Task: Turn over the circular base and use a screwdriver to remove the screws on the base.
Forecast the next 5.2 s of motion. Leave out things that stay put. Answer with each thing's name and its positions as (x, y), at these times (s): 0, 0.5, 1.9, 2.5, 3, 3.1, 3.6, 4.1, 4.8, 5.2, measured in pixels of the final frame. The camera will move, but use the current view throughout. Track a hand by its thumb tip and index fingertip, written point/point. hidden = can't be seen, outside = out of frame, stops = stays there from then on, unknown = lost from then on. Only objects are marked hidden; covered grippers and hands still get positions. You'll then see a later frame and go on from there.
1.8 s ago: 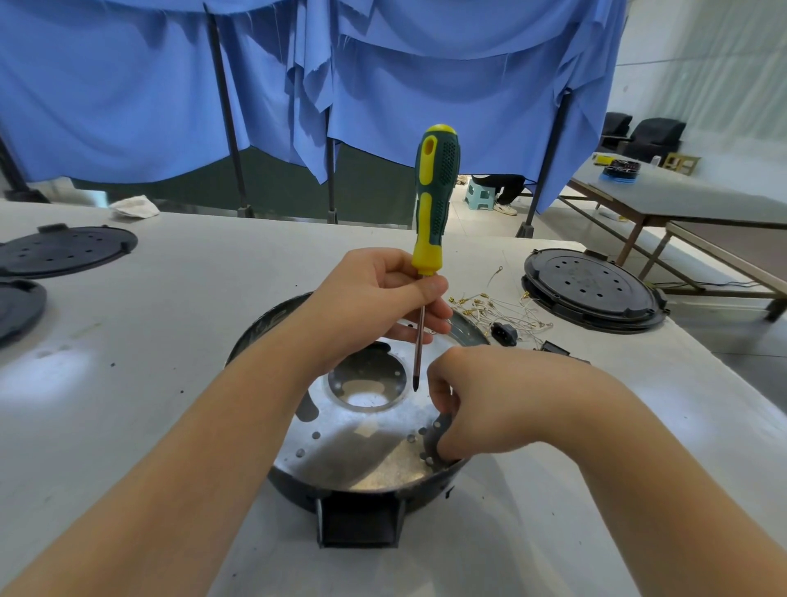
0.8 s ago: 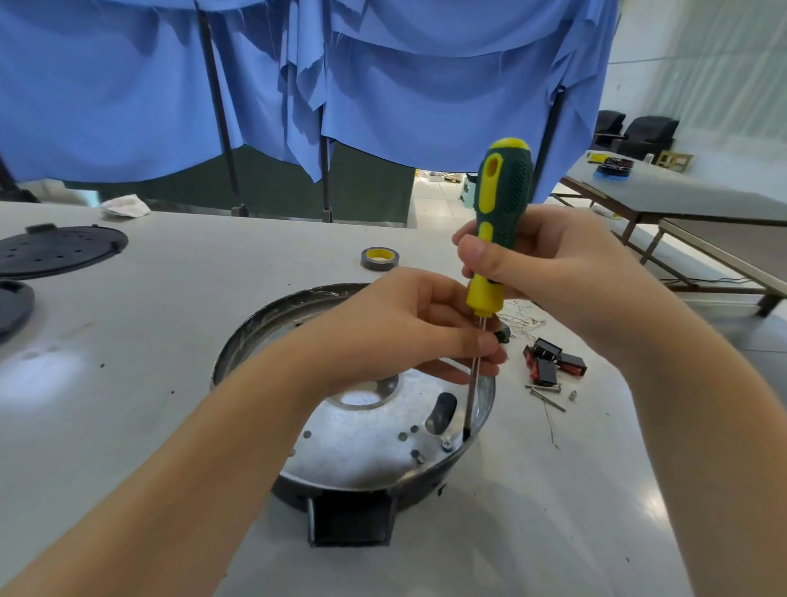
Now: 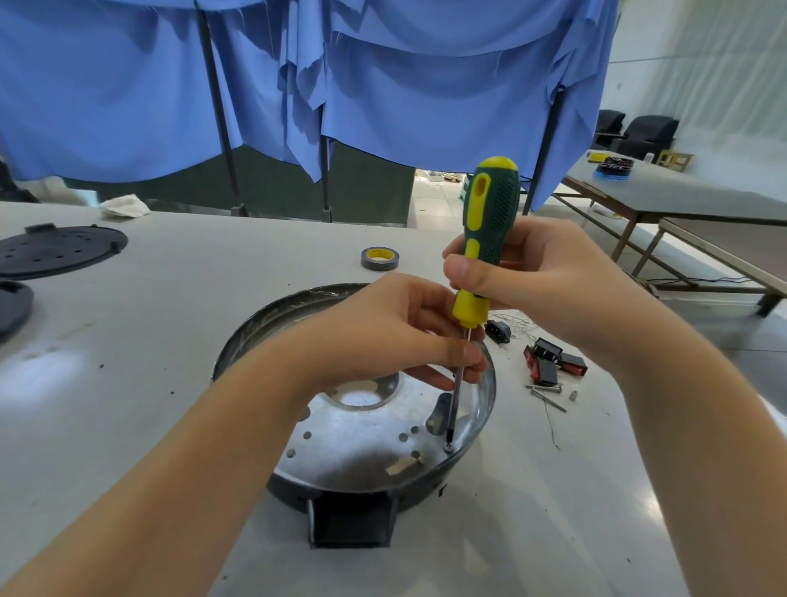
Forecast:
left hand: (475, 356)/(481, 340) (471, 363)/(481, 344) (478, 379)/(493, 365) (482, 389)/(460, 370) (471, 383)/(484, 368) (471, 385)/(467, 371) (475, 374)/(493, 360) (474, 382)/(485, 367) (473, 380)/(480, 370) (481, 379)/(478, 366)
right hand: (445, 268)/(437, 261) (452, 289)/(438, 261) (474, 299)/(454, 207) (467, 305)/(447, 266) (468, 312)/(442, 219) (454, 316)/(437, 249) (484, 310)/(454, 230) (471, 319)/(444, 228) (467, 310)/(449, 224) (478, 299)/(448, 240)

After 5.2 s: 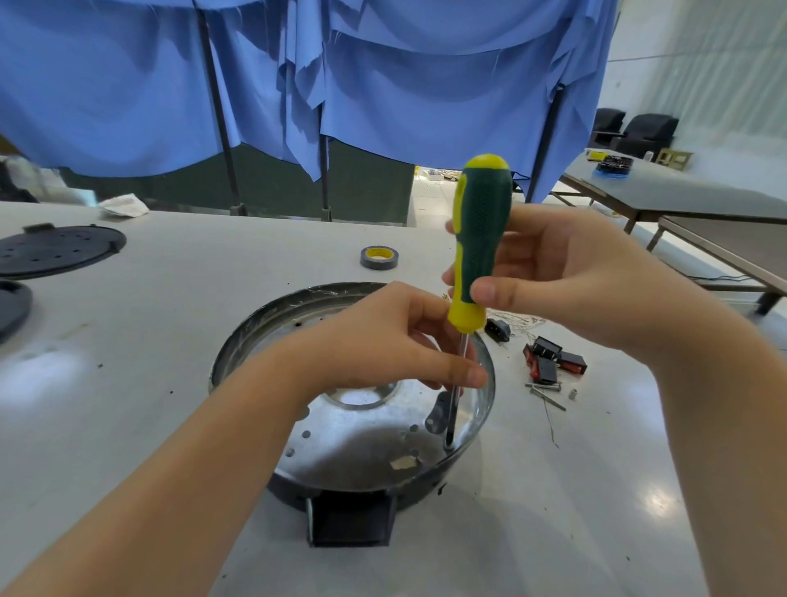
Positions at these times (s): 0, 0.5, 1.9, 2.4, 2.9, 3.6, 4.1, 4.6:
green and yellow screwdriver: (469, 302) (479, 303) (476, 303) (475, 303) (471, 300) (422, 235) stops
left hand: (479, 376)/(476, 364) (476, 387)/(462, 369) (475, 372)/(467, 355) (482, 379)/(479, 366) (469, 356)/(481, 351) (439, 276)/(443, 277) (398, 262)/(422, 274) (402, 264)/(425, 275)
right hand: (476, 297)/(446, 238) (462, 297)/(441, 234) (470, 310)/(441, 236) (461, 308)/(441, 221) (482, 288)/(453, 201) (447, 363)/(465, 365) (419, 425)/(436, 429) (421, 432)/(438, 429)

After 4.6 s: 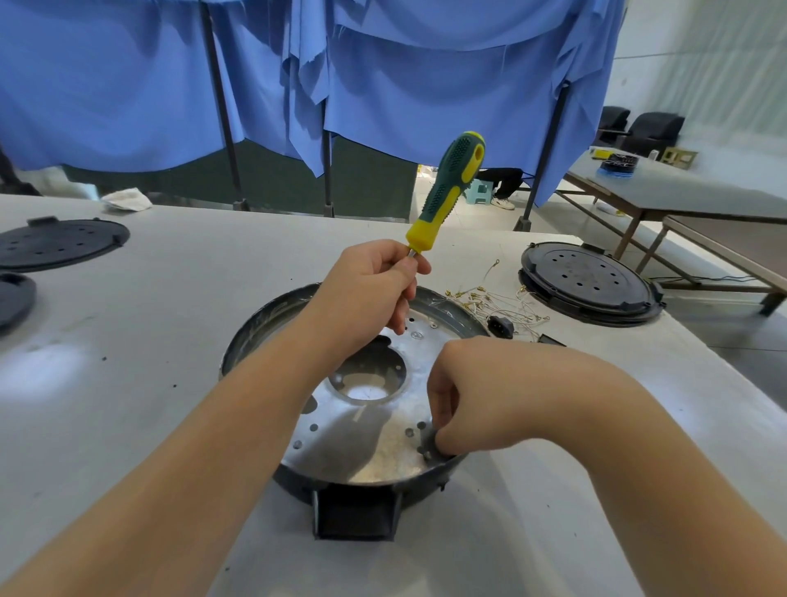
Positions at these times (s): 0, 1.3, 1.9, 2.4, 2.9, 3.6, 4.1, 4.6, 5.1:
green and yellow screwdriver: (423, 233) (486, 250) (533, 328) (515, 342) (515, 345) (521, 342) (511, 316) (563, 300) (573, 348)
long silver screw: (453, 446) (453, 446) (461, 450) hidden hidden (465, 418) (462, 337) (506, 326) (556, 363)
left hand: (407, 260)/(431, 272) (465, 280)/(483, 293) (450, 434)/(464, 441) (451, 427)/(458, 434) (446, 431)/(448, 445) (477, 394)/(467, 401) (467, 321)/(456, 332) (500, 352)/(489, 356) (512, 462)/(482, 380)
right hand: (425, 429)/(442, 426) (470, 213)/(455, 236) (479, 318)/(499, 332) (468, 342)/(492, 350) (466, 344)/(492, 350) (468, 339)/(492, 348) (468, 365)/(480, 331) (511, 340)/(541, 327) (551, 385)/(559, 370)

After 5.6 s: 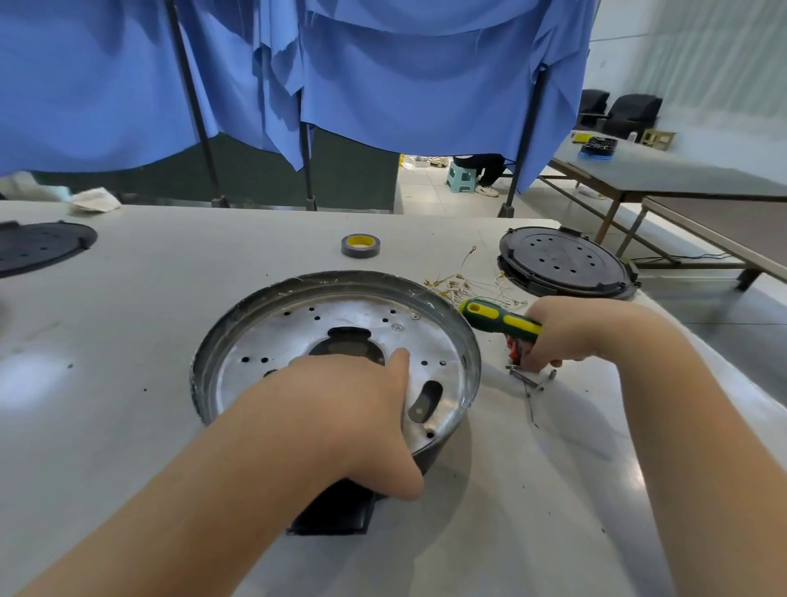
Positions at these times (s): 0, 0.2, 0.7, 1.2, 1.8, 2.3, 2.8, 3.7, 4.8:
green and yellow screwdriver: (544, 332) (547, 326) (541, 318) (546, 299) (429, 391) (384, 431) (499, 349) (583, 348) (492, 318)
circular black base with metal plate: (336, 384) (336, 384) (329, 371) (326, 356) (308, 344) (302, 340) (304, 341) (340, 352) (343, 372)
long silver screw: (578, 383) (604, 400) stops
left hand: (404, 458)/(420, 340) (399, 465)/(408, 373) (381, 450)/(401, 364) (365, 423)/(402, 337) (354, 418)/(377, 334) (341, 407)/(371, 327) (344, 411)/(374, 328) (379, 429)/(406, 344) (446, 444)/(408, 344)
right hand: (525, 364)/(526, 354) (523, 356)/(527, 347) (503, 352)/(513, 340) (486, 335)/(510, 325) (395, 433)/(416, 413) (386, 432)/(378, 420) (475, 385)/(483, 380) (546, 359)/(558, 351) (464, 318)/(459, 304)

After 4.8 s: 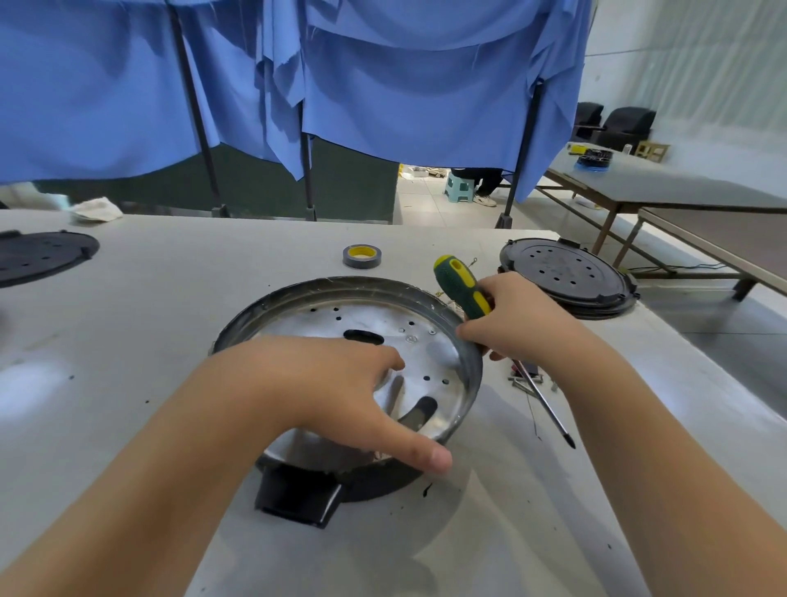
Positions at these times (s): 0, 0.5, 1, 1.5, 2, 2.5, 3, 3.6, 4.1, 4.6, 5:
green and yellow screwdriver: (494, 330) (493, 347) (505, 352) (516, 319) (509, 267) (484, 282) (471, 285) (479, 294) (464, 287) (466, 291) (483, 294)
circular black base with metal plate: (348, 385) (325, 393) (340, 387) (338, 394) (337, 393) (336, 394) (337, 393) (332, 389) stops
left hand: (453, 459)/(412, 357) (449, 437)/(444, 426) (460, 462)/(450, 421) (449, 473)/(449, 442) (458, 415)/(455, 372) (464, 401)/(458, 361) (483, 442)/(456, 362) (457, 444)/(435, 397) (457, 443)/(440, 395) (455, 442)/(435, 398) (455, 443)/(439, 392)
right hand: (467, 330)/(462, 316) (439, 339)/(459, 330) (449, 348)/(468, 339) (446, 285)/(462, 292) (497, 185)/(495, 201) (458, 209)/(461, 222) (435, 221)/(441, 236) (433, 211)/(483, 253) (426, 215)/(439, 215) (484, 169)/(466, 157) (542, 133)/(497, 203)

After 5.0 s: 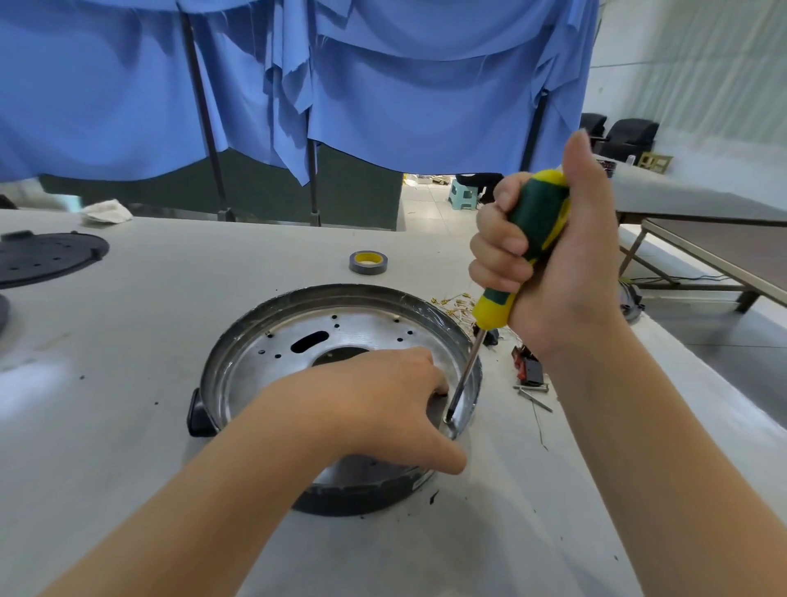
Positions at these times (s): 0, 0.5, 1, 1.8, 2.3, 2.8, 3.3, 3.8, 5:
green and yellow screwdriver: (494, 304) (484, 312) (485, 300) (491, 301) (489, 296) (476, 299) stops
left hand: (463, 451)/(447, 400) (465, 451)/(438, 412) (462, 453)/(446, 400) (491, 409)/(474, 357) (500, 279)/(497, 248) (492, 289)/(498, 256) (531, 292)/(470, 252) (492, 297)/(492, 262) (530, 301)/(501, 260)
right hand: (554, 148)/(510, 215) (466, 152)/(481, 215) (519, 152)/(496, 184) (501, 149)/(483, 191) (492, 146)/(478, 173) (521, 165)/(482, 175) (476, 179)/(468, 150) (508, 179)/(467, 165) (457, 203)/(468, 158)

